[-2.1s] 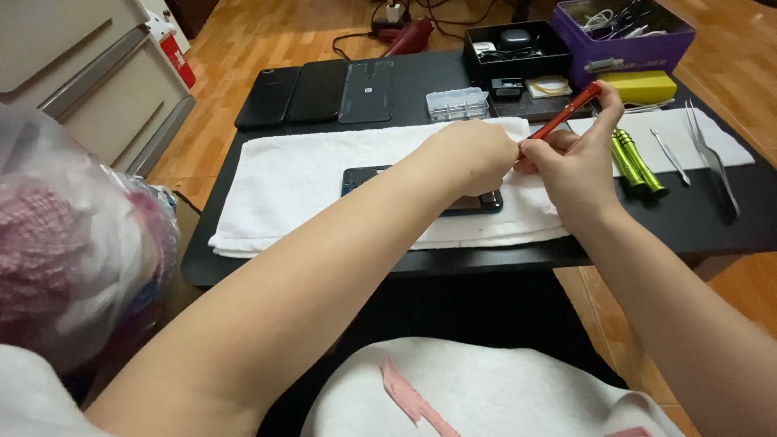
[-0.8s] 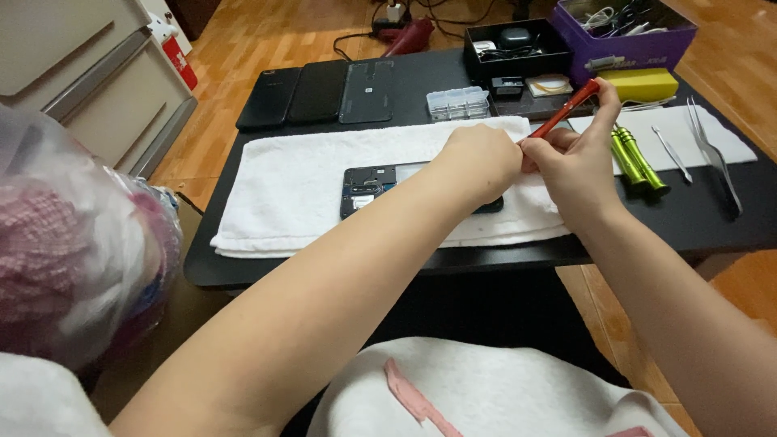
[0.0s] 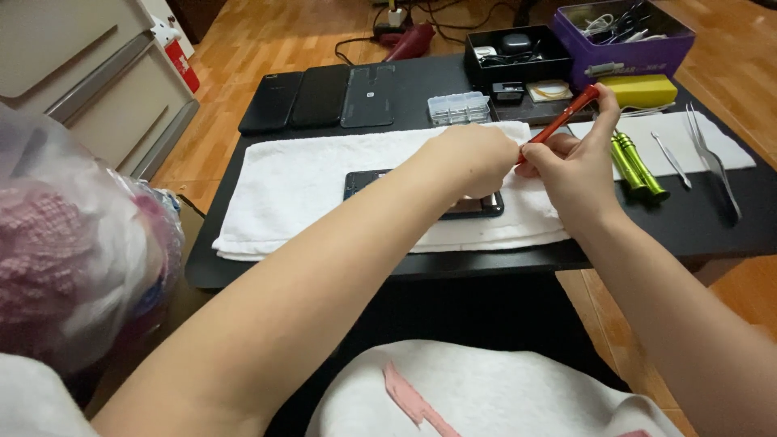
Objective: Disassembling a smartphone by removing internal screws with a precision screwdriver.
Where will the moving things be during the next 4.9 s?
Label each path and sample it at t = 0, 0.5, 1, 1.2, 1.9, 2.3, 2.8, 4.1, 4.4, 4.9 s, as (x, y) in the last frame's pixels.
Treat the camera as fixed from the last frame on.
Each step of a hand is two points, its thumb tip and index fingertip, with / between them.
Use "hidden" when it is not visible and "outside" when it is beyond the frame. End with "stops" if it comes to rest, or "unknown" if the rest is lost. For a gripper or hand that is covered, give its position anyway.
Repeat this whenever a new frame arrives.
left hand: (492, 176)/(506, 171) (493, 177)/(509, 171) (494, 178)/(507, 171) (497, 178)/(504, 172) (496, 180)/(505, 173) (498, 181)/(498, 175) (497, 181)/(504, 170) (494, 177)/(507, 174) (488, 175)/(497, 172) (476, 156)/(468, 170)

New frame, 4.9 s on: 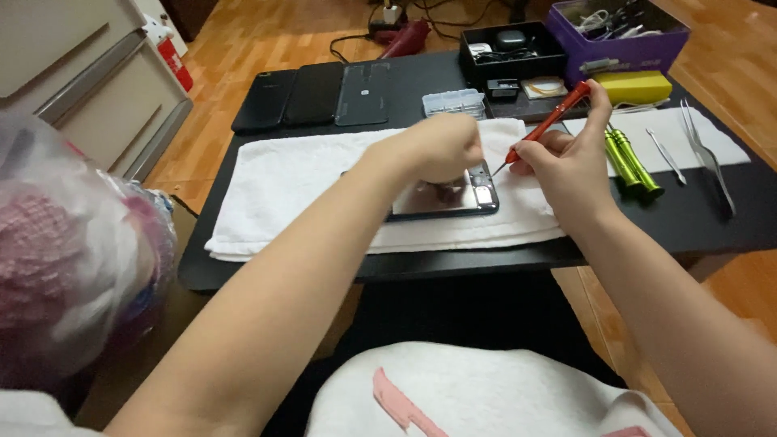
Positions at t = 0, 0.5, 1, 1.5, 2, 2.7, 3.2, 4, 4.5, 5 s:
red precision screwdriver: (545, 124) (544, 123) (543, 127) (542, 128) (545, 127) (531, 99) (486, 108) (487, 104) (473, 110) (481, 111)
left hand: (470, 154)/(462, 168) (437, 110)/(435, 118) (425, 103)/(430, 107) (432, 104)/(428, 111) (424, 106)/(432, 109) (456, 167)/(455, 159) (455, 169)/(453, 163) (451, 165)/(449, 168) stops
right hand: (522, 146)/(594, 83) (522, 140)/(590, 76) (521, 144)/(587, 82) (521, 145)/(587, 81) (522, 144)/(589, 79) (509, 122)/(566, 39) (471, 143)/(492, 49) (464, 137)/(495, 46) (456, 143)/(472, 57) (464, 137)/(487, 57)

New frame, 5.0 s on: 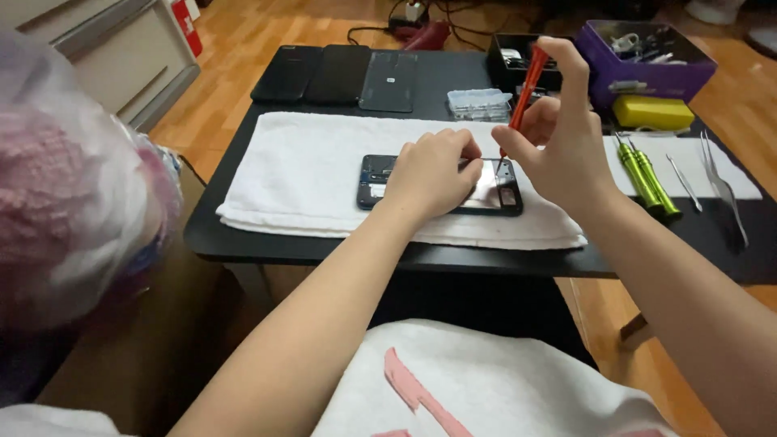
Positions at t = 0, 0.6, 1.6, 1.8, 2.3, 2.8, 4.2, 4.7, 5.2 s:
red precision screwdriver: (521, 106) (524, 105) (506, 102) (512, 102) (510, 100) (513, 101) (509, 100) (504, 103) (511, 99)
right hand: (497, 131)/(537, 49) (498, 128)/(545, 46) (491, 136)/(515, 42) (494, 134)/(522, 43) (493, 125)/(519, 42) (496, 129)/(526, 43) (486, 129)/(520, 43) (488, 130)/(513, 45) (499, 130)/(525, 35)

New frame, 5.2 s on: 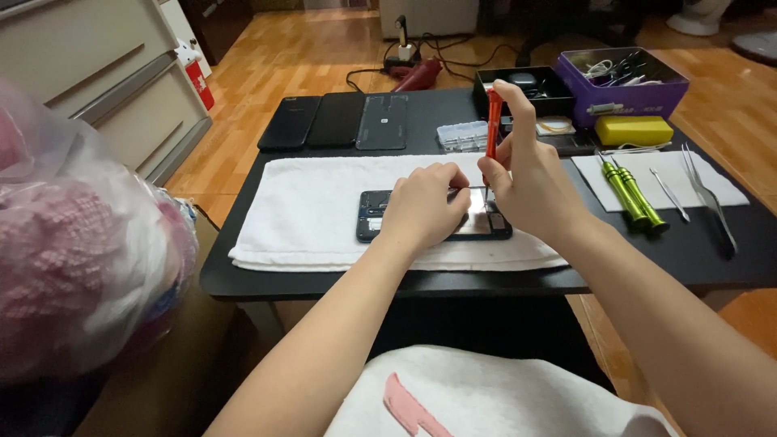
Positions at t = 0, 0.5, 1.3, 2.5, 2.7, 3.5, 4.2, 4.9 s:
right hand: (484, 165)/(497, 84) (476, 166)/(491, 97) (481, 168)/(491, 86) (475, 168)/(482, 90) (473, 167)/(486, 89) (479, 166)/(482, 86) (477, 171)/(480, 90) (480, 170)/(485, 85)

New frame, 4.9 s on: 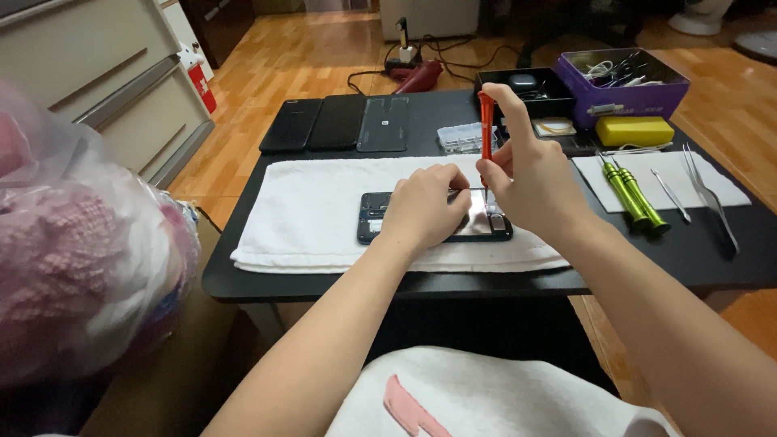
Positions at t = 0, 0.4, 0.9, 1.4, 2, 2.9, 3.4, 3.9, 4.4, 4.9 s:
right hand: (481, 171)/(484, 86) (476, 171)/(489, 88) (479, 168)/(491, 88) (480, 169)/(488, 90) (478, 172)/(482, 90) (484, 167)/(493, 88) (480, 162)/(501, 92) (481, 167)/(492, 91) stops

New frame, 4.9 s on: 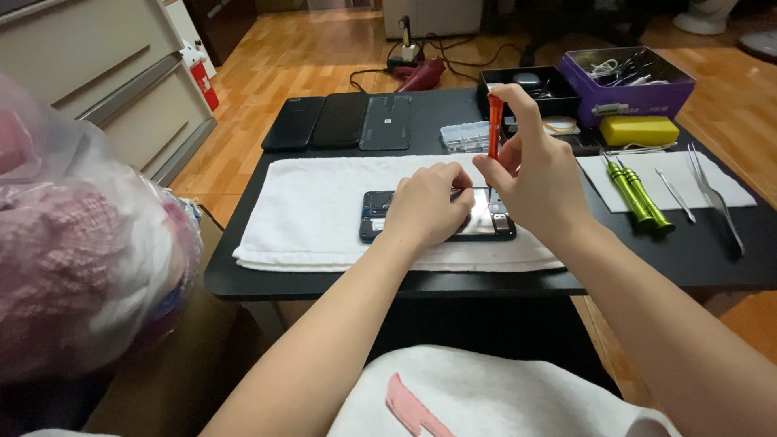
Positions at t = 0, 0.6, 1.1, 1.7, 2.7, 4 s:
right hand: (479, 162)/(494, 93) (491, 160)/(502, 88) (484, 166)/(503, 91) (490, 168)/(501, 89) (494, 162)/(514, 81) (485, 173)/(500, 88)

